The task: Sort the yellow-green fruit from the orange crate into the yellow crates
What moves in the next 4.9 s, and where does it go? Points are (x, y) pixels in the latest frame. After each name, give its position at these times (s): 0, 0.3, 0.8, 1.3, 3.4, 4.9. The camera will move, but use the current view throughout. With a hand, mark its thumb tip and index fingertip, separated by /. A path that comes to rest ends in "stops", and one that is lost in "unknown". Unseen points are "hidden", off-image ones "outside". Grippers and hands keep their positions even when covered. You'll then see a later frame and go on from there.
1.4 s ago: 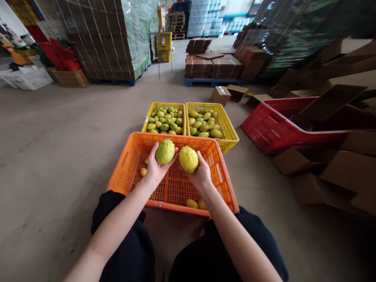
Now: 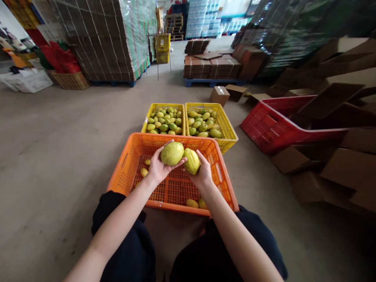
bumpy yellow-green lemon: (172, 153) (164, 155) (147, 151) (138, 149) hidden hidden
smooth yellow lemon with a green patch: hidden hidden (195, 173) (195, 173) (195, 173) (201, 164)
left hand: (165, 147)/(172, 140) (157, 145)/(165, 141) (141, 145)/(143, 140) (132, 144)/(135, 139) (141, 178)/(144, 175) (156, 190)/(154, 190)

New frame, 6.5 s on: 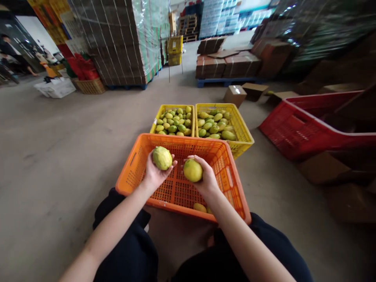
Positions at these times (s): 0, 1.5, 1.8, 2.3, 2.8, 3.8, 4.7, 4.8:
smooth yellow lemon with a green patch: (193, 170) (189, 159) (189, 164) (188, 165) (186, 167) hidden (191, 166) (191, 167)
bumpy green and yellow lemon: (162, 158) (171, 156) (168, 157) (166, 161) (169, 163) (173, 161) stops
left hand: (156, 151)/(169, 150) (163, 146)/(170, 146) (163, 148)/(171, 145) (162, 151)/(167, 150) (159, 152)/(165, 154) (164, 152)/(169, 153) stops

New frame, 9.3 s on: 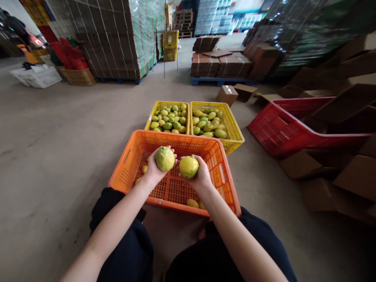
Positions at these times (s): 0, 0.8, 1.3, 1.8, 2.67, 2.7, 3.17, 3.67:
smooth yellow lemon with a green patch: (189, 167) (187, 162) (189, 161) (189, 159) (191, 156) (190, 156) (183, 171) (171, 151)
bumpy green and yellow lemon: (165, 158) (167, 153) (166, 153) (168, 153) (160, 153) (160, 153) (154, 152) (143, 146)
left hand: (162, 148)/(168, 146) (161, 148)/(168, 146) (161, 144)/(168, 145) (173, 150)/(164, 146) (155, 143)/(170, 143) (155, 143)/(169, 142) (145, 145)/(151, 140) (138, 140)/(139, 135)
right hand: (191, 156)/(185, 156) (193, 154)/(184, 155) (194, 153)/(185, 155) (190, 152)/(193, 152) (195, 150)/(191, 150) (195, 150)/(191, 150) (185, 161)/(180, 166) (165, 141)/(165, 142)

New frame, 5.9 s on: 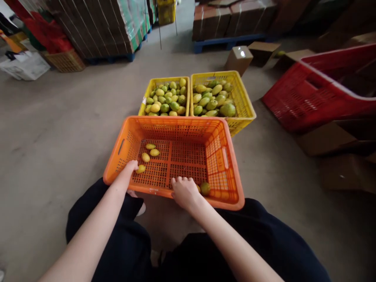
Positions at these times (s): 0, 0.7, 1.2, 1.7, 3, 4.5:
pale yellow lemon: (146, 157) (151, 158) (203, 158) (217, 162) (188, 156) (181, 153)
small green lemon: (150, 146) (150, 146) (150, 146) (150, 146) (154, 152) (160, 148)
left hand: (143, 149)/(143, 153) (157, 152)/(154, 152) (166, 127)/(170, 130) (153, 147)/(153, 145) (148, 137)/(158, 143) (149, 129)/(163, 138)
right hand: (174, 191)/(174, 184) (184, 177)/(186, 173) (204, 138)/(194, 144) (214, 145)/(212, 148) (195, 137)/(190, 142) (185, 139)/(180, 140)

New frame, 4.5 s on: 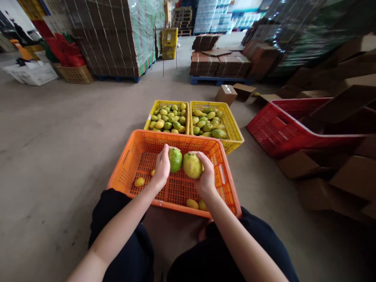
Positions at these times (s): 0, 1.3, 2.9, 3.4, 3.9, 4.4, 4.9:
right hand: (197, 153)/(191, 154) (198, 151)/(195, 154) (201, 151)/(199, 154) (203, 151)/(201, 154) (201, 154)/(198, 155) (199, 153)/(193, 153) (197, 154)/(191, 154)

